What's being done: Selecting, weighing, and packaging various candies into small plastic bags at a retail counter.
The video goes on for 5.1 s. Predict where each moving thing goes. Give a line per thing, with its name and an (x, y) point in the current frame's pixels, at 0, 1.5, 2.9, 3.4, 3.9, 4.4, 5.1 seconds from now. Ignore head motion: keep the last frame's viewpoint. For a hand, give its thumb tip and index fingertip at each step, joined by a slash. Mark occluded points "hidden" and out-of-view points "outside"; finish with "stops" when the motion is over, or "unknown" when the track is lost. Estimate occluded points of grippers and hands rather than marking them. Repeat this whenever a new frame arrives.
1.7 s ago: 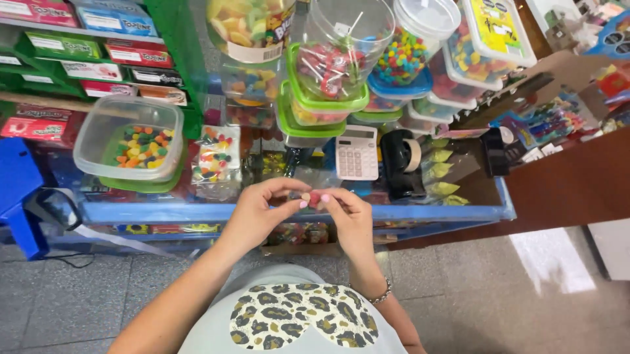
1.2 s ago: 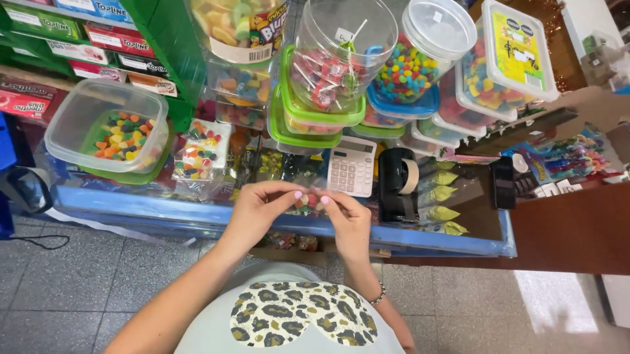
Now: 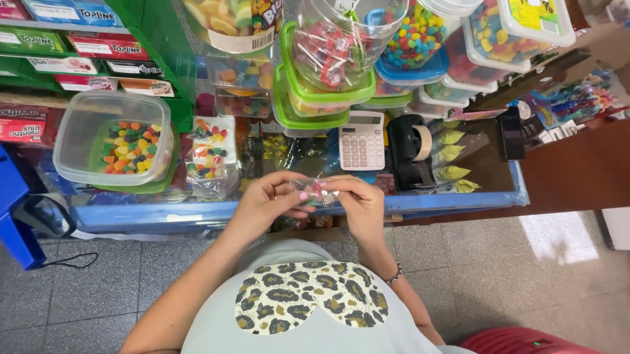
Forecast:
small clear bag of gummy candies: (317, 195) (333, 191) (330, 191) (328, 186) (351, 181) (345, 183) (345, 181)
left hand: (305, 196)/(309, 181) (332, 192)/(335, 179) (328, 194)/(331, 181) (326, 189)/(329, 174) (346, 183)/(346, 170) (341, 189)/(342, 172) (345, 192)/(341, 172)
right hand: (333, 189)/(321, 189) (439, 173)/(438, 181) (424, 187)/(431, 190) (432, 201)/(435, 197) (364, 199)/(394, 170) (352, 193)/(378, 168) (348, 191)/(372, 168)

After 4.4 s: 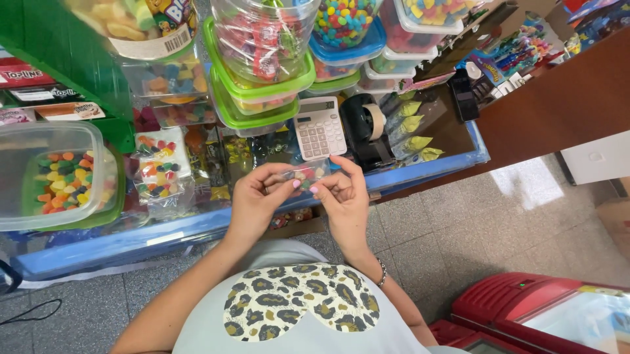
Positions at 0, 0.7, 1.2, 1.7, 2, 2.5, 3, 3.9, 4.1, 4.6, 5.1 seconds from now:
small clear bag of gummy candies: (306, 177) (305, 175) (303, 178) (309, 182) (304, 198) (276, 200) (229, 213) (162, 161) stops
clear plastic tub of gumdrops: (54, 175) (54, 175) (54, 175) (54, 175) (54, 175) (54, 175) (54, 175) (54, 175) (54, 175) (45, 183) outside
green square lid: (77, 197) (77, 197) (77, 197) (77, 197) (77, 197) (77, 197) (77, 197) (77, 197) (77, 197) (84, 191) (93, 185)
left hand: (299, 184)/(298, 167) (304, 188)/(296, 168) (301, 184)/(297, 172) (303, 189)/(302, 172) (280, 192)/(302, 179) (271, 205)/(269, 192) (202, 215)/(202, 208) (168, 175)/(140, 144) (143, 200)/(140, 187) outside outside
right hand: (312, 186)/(333, 156) (307, 186)/(327, 158) (302, 193)/(328, 157) (340, 173)/(322, 175) (315, 192)/(308, 185) (282, 197)/(274, 194) (244, 209)/(240, 214) (258, 216)/(252, 212) (256, 223)/(249, 218) (117, 250)/(108, 230) (111, 222)/(112, 214)

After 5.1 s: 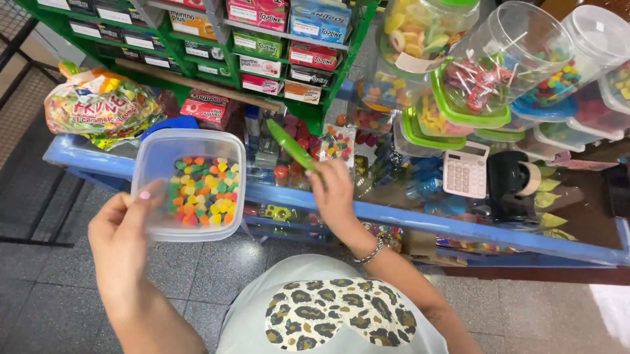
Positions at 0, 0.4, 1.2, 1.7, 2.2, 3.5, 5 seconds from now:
clear plastic tub of gumdrops: (190, 184) (270, 170) (271, 160) (270, 160) (278, 160) (453, 243) (454, 241)
green square lid: (290, 145) (278, 158) (271, 155) (270, 154) (275, 152) (460, 230) (461, 229)
clear round jar of red lollipops: (497, 67) (497, 67) (497, 67) (497, 67) (497, 67) (497, 67) (506, 45)
left hand: (148, 193)/(139, 221) (221, 148)/(239, 167) (251, 139)/(240, 115) (276, 141)/(266, 113) (248, 148)/(246, 127) (447, 217)/(442, 206) (461, 97)/(425, 79)
right hand: (309, 171)/(310, 166) (293, 187)/(285, 178) (281, 165)/(288, 125) (267, 167)/(288, 122) (293, 183)/(309, 137) (479, 260)/(488, 240) (479, 260)/(493, 242)

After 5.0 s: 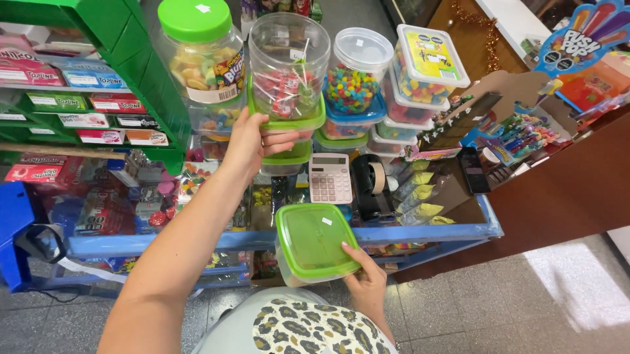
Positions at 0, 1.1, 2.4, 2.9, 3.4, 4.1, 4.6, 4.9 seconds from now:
clear plastic tub of gumdrops: (313, 254) (281, 140) stops
green square lid: (317, 241) (280, 124) (281, 130) stops
green-lidded tub of yellow and pink gummies: (285, 120) (290, 81) (292, 112) stops
clear round jar of red lollipops: (287, 71) (294, 27) (293, 74) (293, 74) hidden hidden hidden hidden
blue price label gun: (18, 228) (18, 228) hidden (1, 226) (6, 229) (22, 276) (145, 279) (132, 283)
left hand: (265, 120)/(245, 109) (260, 68)/(261, 58) (204, 198)/(214, 188) (17, 252)/outside (41, 258)/(44, 263) outside/(39, 330) outside outside
right hand: (340, 267)/(344, 247) (299, 139)/(302, 121) (394, 235)/(387, 230) (323, 255)/(313, 254) (246, 312)/(244, 309) outside/(73, 300) outside/(135, 297) (107, 311)/(111, 297)

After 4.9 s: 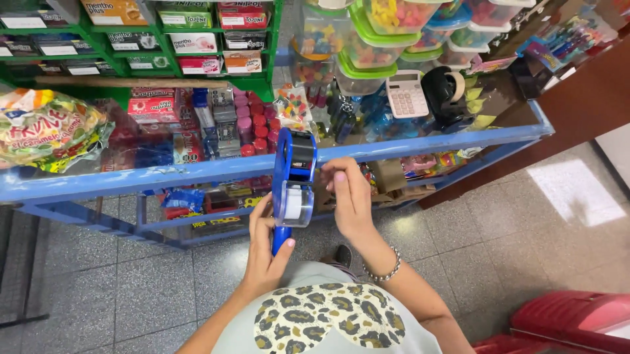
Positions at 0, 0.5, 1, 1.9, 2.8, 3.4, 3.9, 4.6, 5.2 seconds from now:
blue price label gun: (294, 180) (280, 170) (277, 166) (281, 181) (275, 173) (267, 169) (272, 172) (317, 163) (442, 135)
left hand: (289, 239)/(285, 229) (287, 235)/(282, 222) (287, 234)/(281, 223) (291, 241)/(286, 229) (289, 237)/(282, 226) (287, 234)/(279, 223) (290, 235)/(282, 223) (321, 223)/(310, 212) (341, 147)/(342, 151)
right hand: (340, 172)/(323, 170) (312, 158)/(310, 170) (307, 162)/(300, 157) (318, 168)/(312, 167) (314, 166)/(310, 163) (308, 164)/(305, 153) (311, 166)/(308, 153) (320, 234)/(313, 208) (396, 173)/(393, 173)

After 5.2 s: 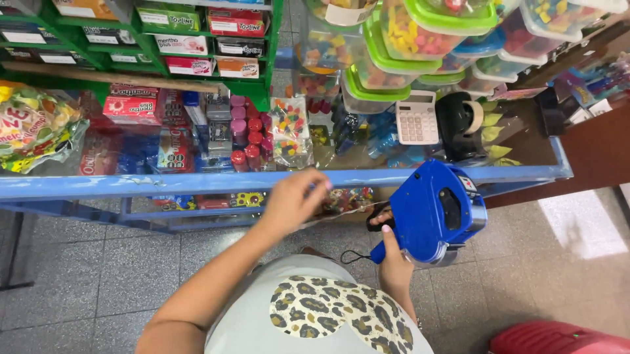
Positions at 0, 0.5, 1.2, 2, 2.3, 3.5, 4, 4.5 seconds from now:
small clear bag of gummy candies: (289, 126) (289, 124) (300, 136) (281, 134) (285, 138) (238, 128) stops
blue price label gun: (436, 213) (412, 188) (386, 183) (329, 168) (357, 192) (355, 183) (331, 175) (378, 193)
small clear bag of gummy candies: (288, 141) hidden hidden hidden hidden (291, 133) (290, 142) (232, 112)
left hand: (328, 183)/(330, 185) (284, 132)/(279, 114) (295, 115)/(302, 123) (284, 126)/(296, 136) (286, 127)/(290, 121) (283, 121)/(289, 120) (293, 130)/(301, 130) (245, 118)/(232, 97)
right hand: (385, 222)/(382, 220) (382, 208)/(380, 203) (360, 207)/(353, 202) (316, 209)/(332, 194) (348, 227)/(350, 220) (340, 216)/(346, 207) (312, 203)/(354, 182) (366, 224)/(370, 216)

